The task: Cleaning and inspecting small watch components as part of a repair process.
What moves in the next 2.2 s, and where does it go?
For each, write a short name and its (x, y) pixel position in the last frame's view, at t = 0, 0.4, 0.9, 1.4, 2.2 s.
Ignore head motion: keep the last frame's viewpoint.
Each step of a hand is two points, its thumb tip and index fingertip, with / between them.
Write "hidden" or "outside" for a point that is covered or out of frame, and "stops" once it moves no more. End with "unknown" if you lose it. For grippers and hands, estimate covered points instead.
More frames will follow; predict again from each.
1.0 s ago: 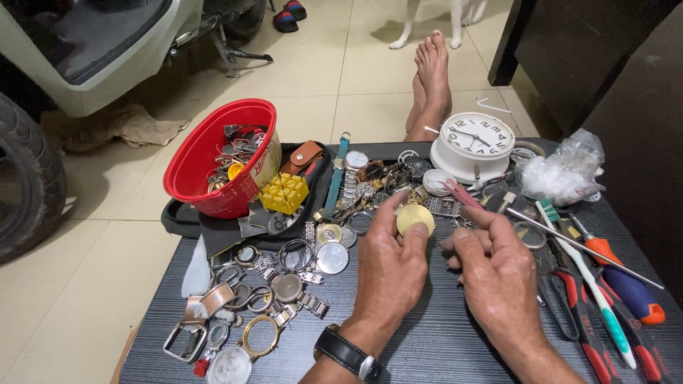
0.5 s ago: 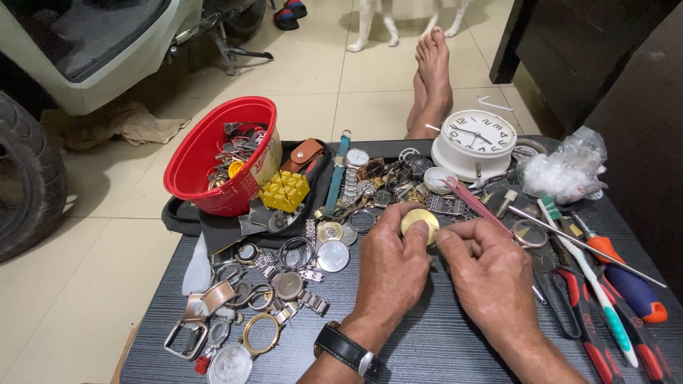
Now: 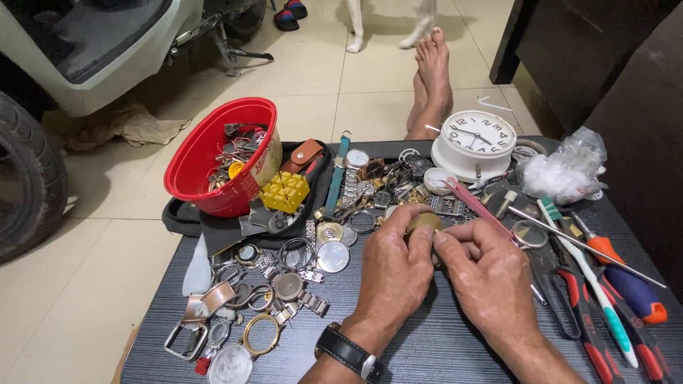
left hand: (427, 232)/(433, 214) (428, 236)/(423, 212) (421, 229)/(427, 211) (426, 233)/(430, 216) (416, 229)/(420, 208)

